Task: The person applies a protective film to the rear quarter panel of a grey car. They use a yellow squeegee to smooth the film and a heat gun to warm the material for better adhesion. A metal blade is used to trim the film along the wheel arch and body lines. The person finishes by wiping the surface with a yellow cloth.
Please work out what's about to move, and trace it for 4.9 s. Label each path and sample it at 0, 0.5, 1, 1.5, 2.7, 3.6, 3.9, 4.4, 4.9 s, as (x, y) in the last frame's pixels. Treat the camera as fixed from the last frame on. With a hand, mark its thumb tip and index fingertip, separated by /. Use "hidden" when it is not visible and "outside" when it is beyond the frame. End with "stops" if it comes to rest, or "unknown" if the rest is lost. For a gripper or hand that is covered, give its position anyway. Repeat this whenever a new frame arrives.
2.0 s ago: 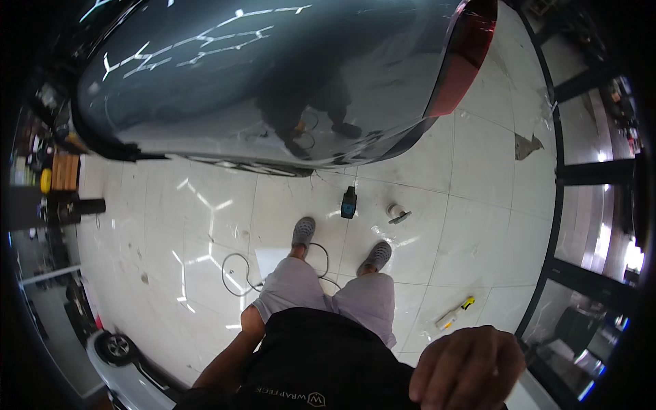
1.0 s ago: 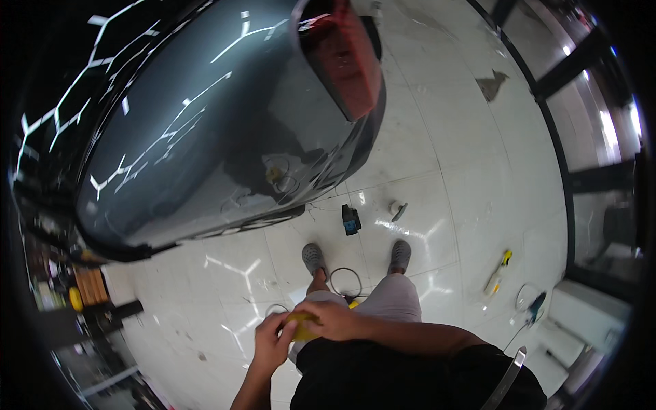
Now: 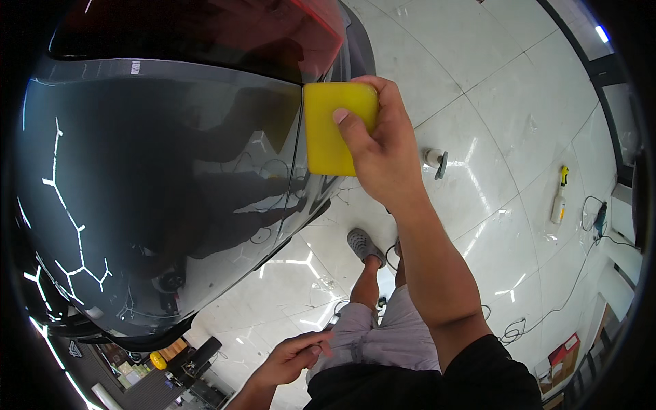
yellow squeegee: (339, 128) (350, 120) (340, 124) (347, 111) (316, 214) (297, 243) (312, 240) (298, 236) (326, 310)
slim metal utility knife: (397, 375) (325, 322) (319, 323) hidden hidden (272, 319) (275, 319) (275, 318) (280, 311)
left hand: (317, 352)/(330, 334) (323, 334)/(327, 308) (314, 336)/(319, 316) (286, 329)/(293, 314) (271, 330)/(279, 317) (265, 325)/(273, 313) (267, 325)/(274, 312) (268, 322)/(269, 318) (279, 312)/(280, 309)
right hand: (344, 111)/(357, 85) (350, 104)/(365, 81) (338, 113)/(348, 83) (350, 105)/(372, 76) (318, 230)/(335, 206) (297, 252)/(314, 239) (313, 249)/(332, 238) (308, 246)/(325, 232) (329, 316)/(329, 300)

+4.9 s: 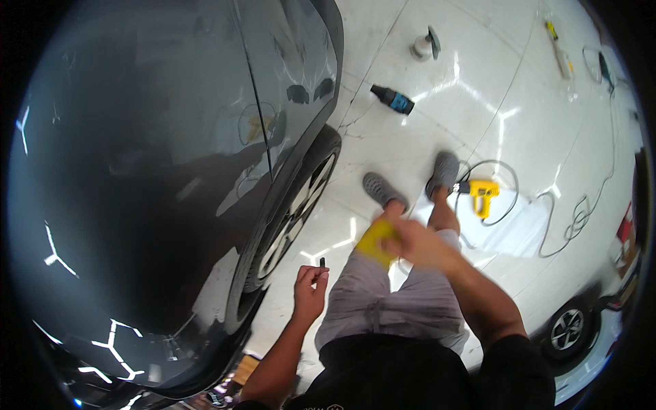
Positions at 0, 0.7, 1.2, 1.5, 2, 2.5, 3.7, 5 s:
yellow squeegee: (377, 242) (439, 225) stops
slim metal utility knife: (322, 269) (388, 164) (340, 177) (320, 175) (300, 190) hidden (346, 151) (350, 183)
yellow Stanley heat gun: (482, 192) (482, 192) (482, 192) (482, 192) (482, 192) (482, 192) (482, 192) (501, 199)
left hand: (325, 275)/(325, 271) (397, 162)/(392, 156) (304, 180)/(287, 177) (311, 178)/(291, 176) (311, 184)/(290, 181) (288, 183)/(275, 164) (338, 156)/(338, 143) (353, 174)/(350, 160)
right hand: (384, 247)/(376, 225) (394, 161)/(383, 141) (359, 156)/(341, 148) (341, 156)/(324, 143) (315, 168)/(308, 157) (307, 194)/(294, 172) (477, 212)/(487, 213) (527, 224)/(524, 172)

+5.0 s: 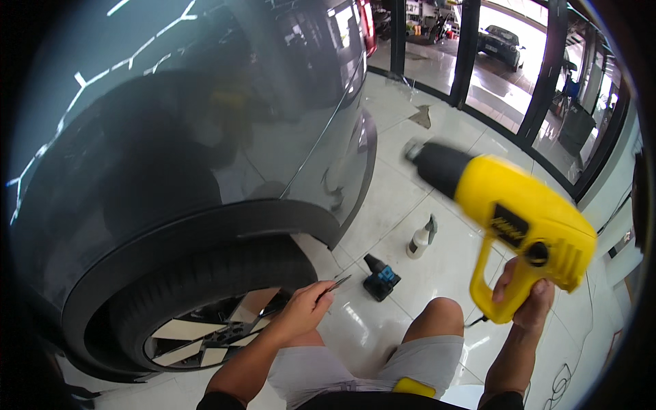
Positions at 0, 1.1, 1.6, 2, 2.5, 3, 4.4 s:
yellow squeegee: (414, 388) (414, 388) (414, 388) (432, 347) (388, 331) (386, 334) (445, 203)
slim metal utility knife: (332, 288) (314, 366) (312, 374) stops
yellow Stanley heat gun: (512, 220) (462, 158) (442, 185) (453, 173) (481, 86) (459, 161) (481, 277)
left hand: (332, 294)/(333, 282) (317, 376)/(314, 367) (418, 345)/(414, 329) (417, 355)/(419, 341) (375, 340)/(369, 334) (374, 344)/(371, 334) (399, 256)/(397, 237)
right hand: (541, 281)/(522, 250) (506, 198)/(473, 192) (496, 222)/(462, 211) (505, 214)/(472, 203) (506, 122)/(483, 120) (506, 196)/(472, 189) (432, 238)/(423, 225)

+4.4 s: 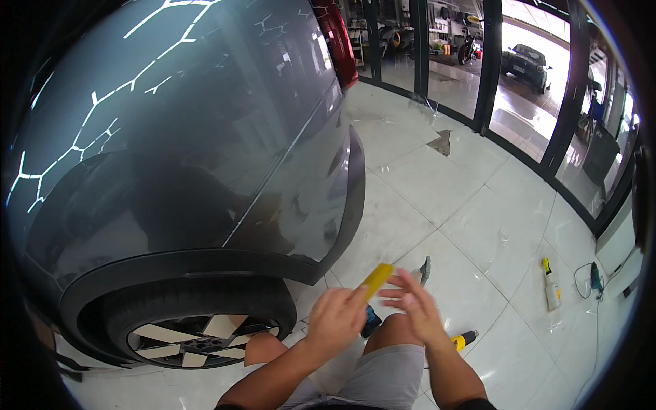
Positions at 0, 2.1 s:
yellow squeegee: (375, 281) (302, 176)
left hand: (361, 308)/(359, 289) (57, 224)/(48, 199)
right hand: (409, 291)/(405, 273) (315, 165)/(342, 135)

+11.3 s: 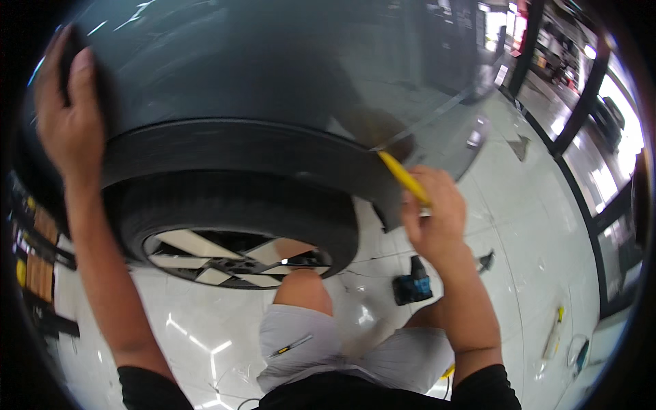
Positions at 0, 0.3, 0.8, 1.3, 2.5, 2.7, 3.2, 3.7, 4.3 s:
yellow squeegee: (404, 178) (412, 286) (400, 395) stops
slim metal utility knife: (292, 345) (292, 345) (311, 334) (422, 217) (387, 202) (385, 197) (382, 196) (380, 199) (394, 187)
right hand: (415, 199)/(417, 178) (430, 301)/(434, 276) (366, 349)/(369, 329) (411, 249)/(415, 224) (374, 224)/(388, 199) (371, 222)/(386, 196) (370, 223)/(385, 195) (368, 223)/(384, 195) (393, 217)/(402, 184)

